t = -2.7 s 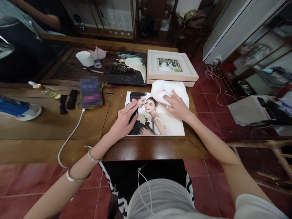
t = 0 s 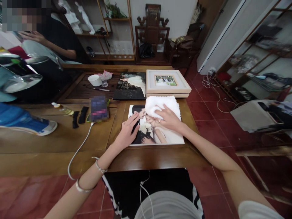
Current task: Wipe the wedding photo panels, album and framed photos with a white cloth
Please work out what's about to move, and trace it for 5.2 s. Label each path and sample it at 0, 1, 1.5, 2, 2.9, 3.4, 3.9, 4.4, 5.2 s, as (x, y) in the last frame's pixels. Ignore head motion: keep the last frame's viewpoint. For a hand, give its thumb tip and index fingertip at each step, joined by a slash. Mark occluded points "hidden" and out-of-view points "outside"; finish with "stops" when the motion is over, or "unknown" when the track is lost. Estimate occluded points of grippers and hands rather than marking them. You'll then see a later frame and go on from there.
white fluffy cloth: (163, 109) (162, 113) (163, 125) (165, 125) (161, 142) (172, 109) (160, 142) (163, 113) (179, 123)
right hand: (157, 118)/(153, 117) (157, 126)/(150, 123) (161, 140)/(153, 139) (160, 143)/(151, 138) (156, 163)/(148, 160) (163, 115)/(160, 114) (160, 167)/(153, 168) (154, 121)/(155, 124) (176, 134)/(174, 137)

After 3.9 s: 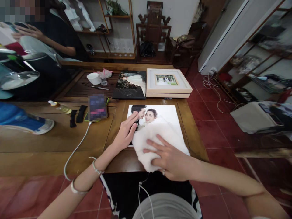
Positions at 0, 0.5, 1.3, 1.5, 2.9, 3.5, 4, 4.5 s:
white fluffy cloth: (160, 143) (163, 113) (179, 124) (180, 143) (170, 110) (168, 141) (165, 106) (163, 144)
right hand: (159, 169)/(152, 169) (154, 121)/(155, 124) (176, 135)/(174, 138) (180, 164)/(176, 168) (162, 117)/(161, 118) (164, 161)/(162, 162) (155, 112)/(155, 114) (159, 165)/(155, 165)

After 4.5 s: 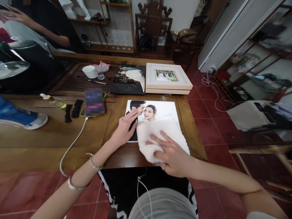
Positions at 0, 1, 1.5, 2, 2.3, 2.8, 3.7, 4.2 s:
white fluffy cloth: (162, 140) (156, 124) (156, 132) (163, 108) (149, 132) (159, 106) (170, 109) (167, 119)
left hand: (137, 122)/(142, 113) (136, 121)/(141, 112) (134, 118)/(139, 110) (135, 117)/(137, 109) (125, 116)/(130, 105) (138, 121)/(142, 114) (136, 120)/(140, 112) (136, 120)/(140, 113)
right hand: (157, 161)/(153, 161) (148, 139)/(144, 138) (148, 151)/(143, 147) (152, 120)/(147, 115) (146, 154)/(141, 153) (149, 114)/(149, 115) (165, 118)/(168, 121) (165, 128)/(163, 130)

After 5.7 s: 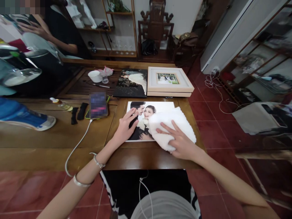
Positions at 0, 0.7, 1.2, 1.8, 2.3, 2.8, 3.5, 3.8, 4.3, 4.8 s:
white fluffy cloth: (172, 128) (171, 128) (168, 104) (166, 139) (170, 106) (167, 116) (157, 131) (164, 111) (150, 123) (176, 127)
left hand: (137, 120)/(140, 113) (138, 121)/(140, 113) (138, 121)/(141, 114) (138, 121)/(141, 114) (138, 121)/(141, 114) (138, 121)/(141, 114) (134, 118)/(139, 112) (135, 120)/(139, 112) (128, 119)/(133, 107) (138, 122)/(141, 114)
right hand: (172, 147)/(169, 151) (169, 148)/(166, 151) (158, 112)/(161, 116) (170, 158)/(168, 164) (160, 116)/(166, 121) (162, 132)/(170, 135) (157, 149)/(156, 154) (158, 122)/(158, 125) (151, 142)/(148, 145) (175, 144)/(175, 150)

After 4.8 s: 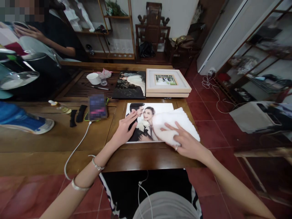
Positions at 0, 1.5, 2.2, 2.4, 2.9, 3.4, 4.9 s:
white fluffy cloth: (175, 127) (172, 129) (172, 117) (172, 139) (168, 105) (169, 139) (161, 105)
right hand: (174, 144)/(175, 149) (168, 148)/(172, 155) (164, 127)/(168, 132) (171, 158)/(171, 164) (159, 112)/(169, 114) (166, 160)/(166, 166) (151, 112)/(155, 116)

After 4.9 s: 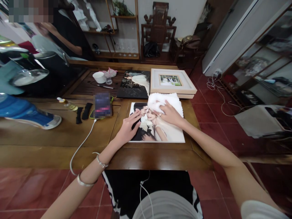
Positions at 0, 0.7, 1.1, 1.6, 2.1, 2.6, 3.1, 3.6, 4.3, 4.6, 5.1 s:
white fluffy cloth: (165, 106) (163, 126) (158, 105) (165, 145) (164, 111) (161, 136) (151, 106) (165, 105) (173, 131) (172, 107) (176, 141)
right hand: (155, 112)/(159, 117) (159, 141)/(159, 144) (151, 112)/(151, 115) (161, 167)/(158, 170) (154, 120)/(151, 118) (163, 157)/(159, 160) (138, 111)/(145, 116) (155, 106)/(161, 112) (168, 146)/(170, 152) (164, 111)/(172, 116) (174, 161)/(174, 169)

